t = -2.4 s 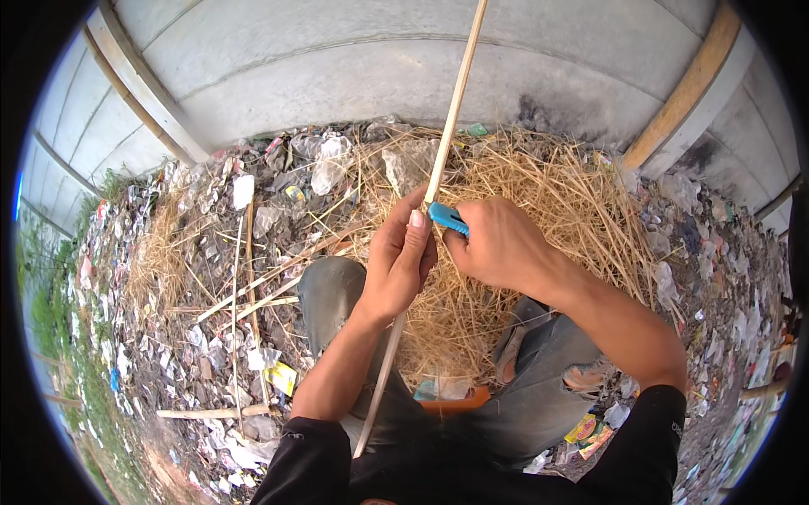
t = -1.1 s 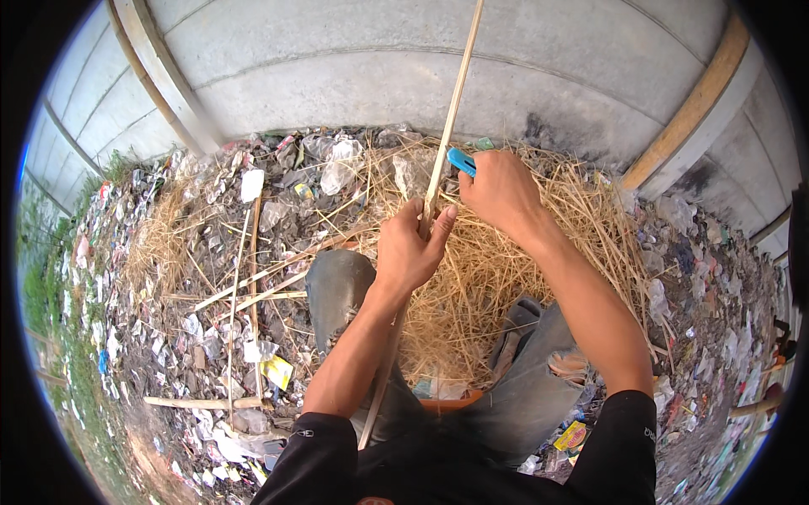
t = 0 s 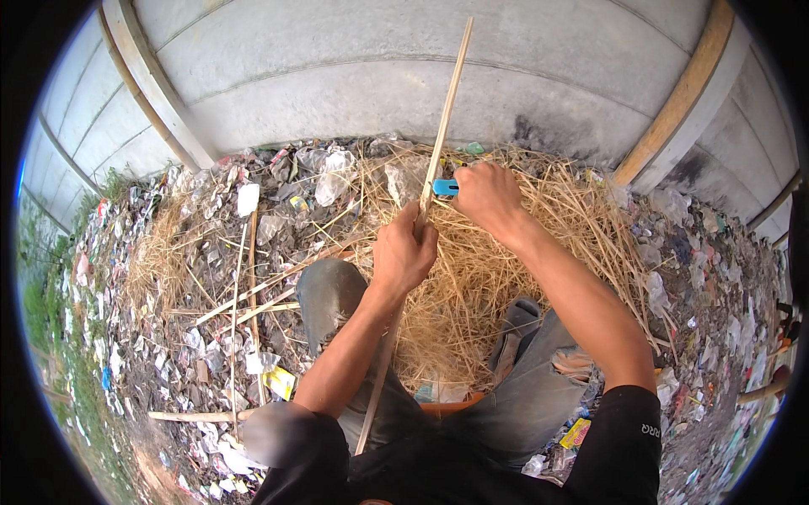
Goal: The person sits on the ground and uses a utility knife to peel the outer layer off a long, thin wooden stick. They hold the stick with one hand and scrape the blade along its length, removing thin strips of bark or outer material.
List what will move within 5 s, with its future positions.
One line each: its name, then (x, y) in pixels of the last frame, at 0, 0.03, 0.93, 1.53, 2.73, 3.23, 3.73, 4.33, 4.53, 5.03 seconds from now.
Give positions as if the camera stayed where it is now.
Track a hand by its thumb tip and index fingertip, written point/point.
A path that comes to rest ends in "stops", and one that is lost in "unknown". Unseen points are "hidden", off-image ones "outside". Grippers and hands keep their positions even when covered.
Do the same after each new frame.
long thin wooden stick: (423, 208) (423, 210) (435, 203) (431, 218) (442, 225) (476, 263) (449, 279) (462, 223) (448, 201) (456, 220)
blue utility knife: (447, 188) (447, 190) (475, 190) (460, 198) (469, 213) (576, 147) (634, 173) (513, 164) (458, 211) (498, 177)
left hand: (429, 226)/(420, 226) (430, 226)/(421, 225) (448, 205)/(449, 197) (437, 231)/(439, 210) (443, 254)/(435, 222) (454, 304)/(457, 270) (415, 338)/(422, 311) (439, 290)/(446, 258) (428, 271)/(440, 244) (423, 254)/(450, 241)
right hand: (465, 180)/(472, 192) (465, 180)/(472, 191) (489, 205)/(494, 209) (482, 208)/(483, 209) (488, 223)/(492, 229) (579, 165)/(584, 168) (614, 171)/(619, 185) (481, 165)/(479, 191) (427, 214)/(438, 240) (464, 180)/(478, 215)

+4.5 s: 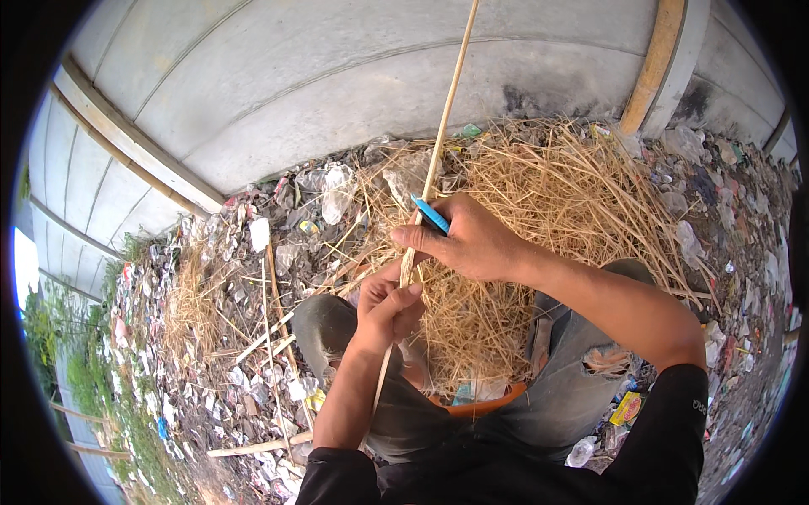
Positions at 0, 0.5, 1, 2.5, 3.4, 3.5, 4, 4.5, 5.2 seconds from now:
long thin wooden stick: (422, 208) (435, 226) (436, 246) (463, 251) (456, 312) (441, 301) (452, 281) (453, 232) (437, 264)
blue utility knife: (434, 217) (469, 168) (463, 241) (488, 221) (624, 120) (615, 116) (514, 171) (484, 233) (467, 176)
left hand: (418, 286)/(429, 253) (406, 272)/(438, 247) (435, 275)/(439, 236) (473, 277)/(461, 234) (413, 420)/(415, 385) (407, 406)/(403, 366) (437, 368)/(429, 320) (455, 296)/(438, 250) (448, 327)/(433, 279)
right hand: (396, 232)/(422, 252) (431, 182)/(458, 215) (478, 248)/(489, 250) (513, 220)/(519, 222) (620, 136)/(629, 140) (604, 131)/(613, 137) (473, 193)/(510, 215) (485, 247)/(506, 250) (496, 170)/(508, 180)

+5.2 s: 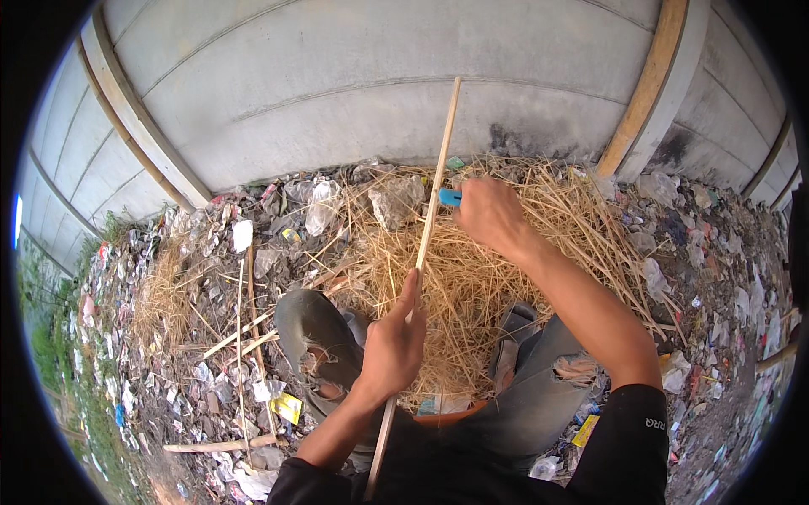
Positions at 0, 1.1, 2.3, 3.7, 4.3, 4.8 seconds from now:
long thin wooden stick: (418, 269) (426, 283) (436, 292) (120, 250) (319, 206) (366, 192)
blue utility knife: (451, 198) (480, 217) (474, 224) (516, 221) (465, 206) (483, 205)
left hand: (423, 326)/(413, 282) (415, 347)/(409, 307) (428, 335)/(425, 299) (118, 234)/(72, 240) (340, 199)/(353, 218) (418, 218)/(383, 230)
right hand: (478, 196)/(487, 206) (447, 225)/(468, 242) (488, 239)/(497, 246) (517, 238)/(527, 238) (466, 218)/(477, 211) (493, 214)/(488, 196)

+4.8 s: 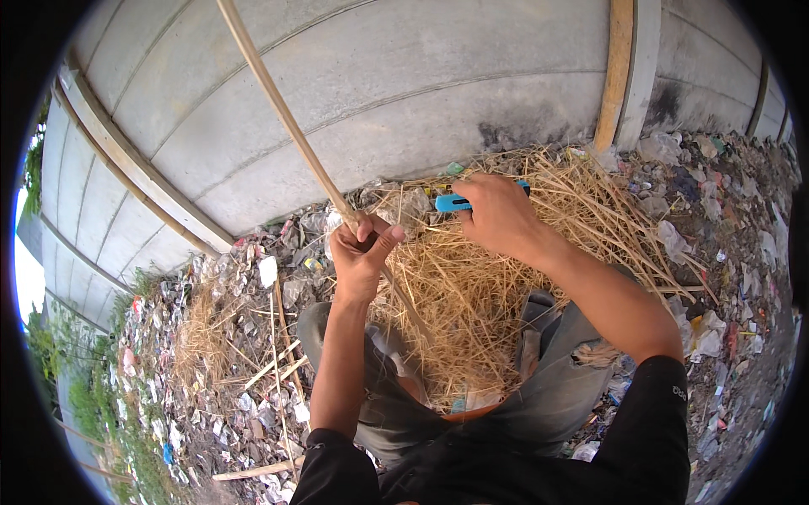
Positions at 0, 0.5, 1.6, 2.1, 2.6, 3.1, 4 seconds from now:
long thin wooden stick: (344, 212) (325, 226) (346, 301) (377, 267) (433, 250) (418, 262) (400, 268)
blue utility knife: (456, 202) (430, 255) hidden (500, 184) (491, 160) (429, 253) (420, 231)
left hand: (393, 225)/(364, 241) (308, 218)/(346, 216) (497, 431)/(413, 192) (462, 271)/(423, 166) (407, 304)/(425, 293) (415, 272)/(424, 260) (396, 275)/(410, 265)
right hand: (468, 208)/(461, 193) (404, 257)/(418, 278) (463, 159)/(469, 185) (471, 154)/(474, 175) (460, 169)/(481, 186) (448, 255)/(455, 258) (435, 243)/(440, 245)

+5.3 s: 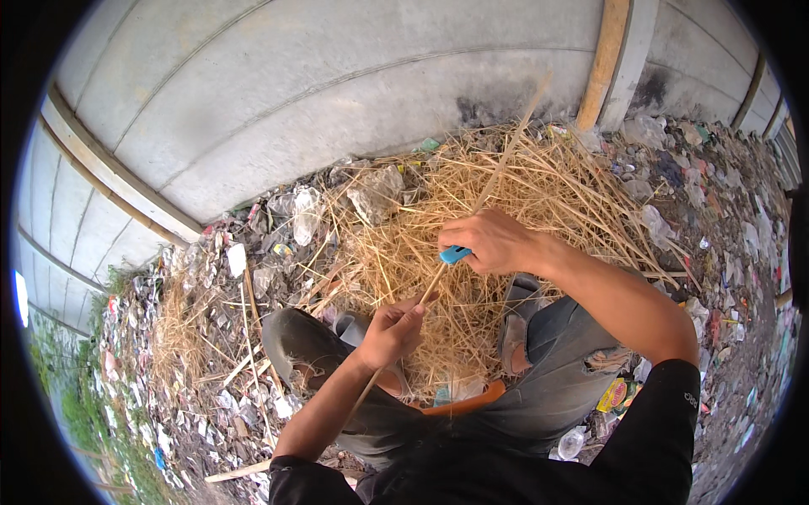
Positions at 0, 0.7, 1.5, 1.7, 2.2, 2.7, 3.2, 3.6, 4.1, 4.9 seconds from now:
long thin wooden stick: (441, 270) (455, 258) (448, 263) (417, 246) (411, 254) (385, 255) (385, 253) (410, 252) (441, 269) (441, 274)
blue utility knife: (455, 254) (468, 208) (542, 140) (496, 183) (432, 220) (409, 191) (437, 160) (432, 214) (459, 233) (481, 214)
left hand: (421, 306)/(437, 297) (435, 308)/(444, 306) (428, 314)/(438, 321) (415, 287)/(423, 273) (414, 270)/(425, 270) (386, 261)/(397, 248) (387, 277)/(396, 256) (413, 284)/(407, 266) (426, 316)/(429, 300) (409, 329)/(430, 317)
right hand: (462, 252)/(454, 250) (449, 223)/(453, 235) (505, 130)/(507, 144) (478, 194)/(501, 198) (450, 219)/(456, 223) (422, 179)/(430, 188) (422, 173)/(438, 173) (413, 223)/(435, 217) (451, 245)/(480, 246) (453, 224)/(484, 241)

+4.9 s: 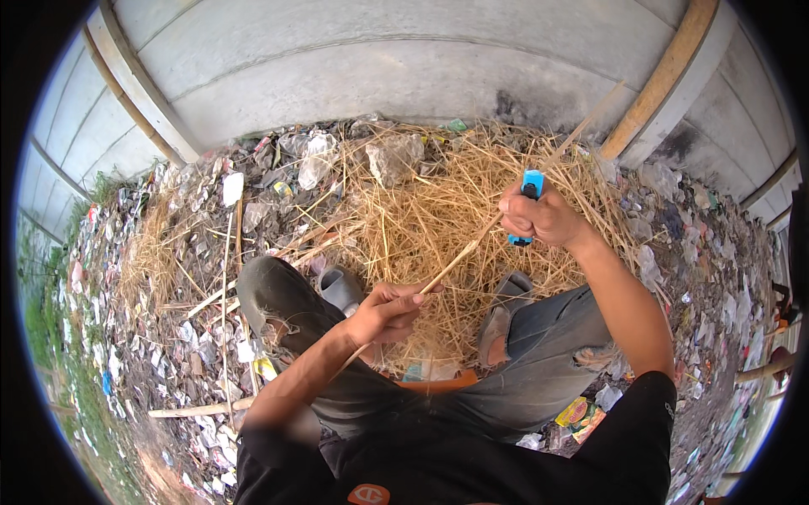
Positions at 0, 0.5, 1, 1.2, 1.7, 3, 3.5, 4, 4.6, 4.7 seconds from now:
long thin wooden stick: (470, 247) (429, 221) (428, 217) (417, 217) (422, 225) (452, 216) (462, 234) (457, 225) (371, 171) (380, 185)
blue utility knife: (528, 199) (448, 225) (449, 176) (445, 166) (466, 188) (489, 206) (497, 194) (504, 200) (477, 215) (476, 225)
left hand: (420, 296)/(440, 289) (422, 238)/(438, 227) (427, 225)/(441, 216) (413, 226)/(431, 215) (414, 240)/(432, 231) (431, 261)/(439, 246) (439, 278)/(445, 258) (432, 273)/(437, 252) (421, 201)/(367, 160) (428, 214)/(376, 170)
right hand: (500, 201)/(522, 226) (466, 231)/(470, 235) (465, 176)/(469, 185) (450, 180)/(456, 186) (451, 189)/(456, 170) (478, 209)/(478, 192) (482, 208)/(485, 208) (476, 204)/(481, 195) (448, 228)/(441, 199) (458, 233)/(447, 213)

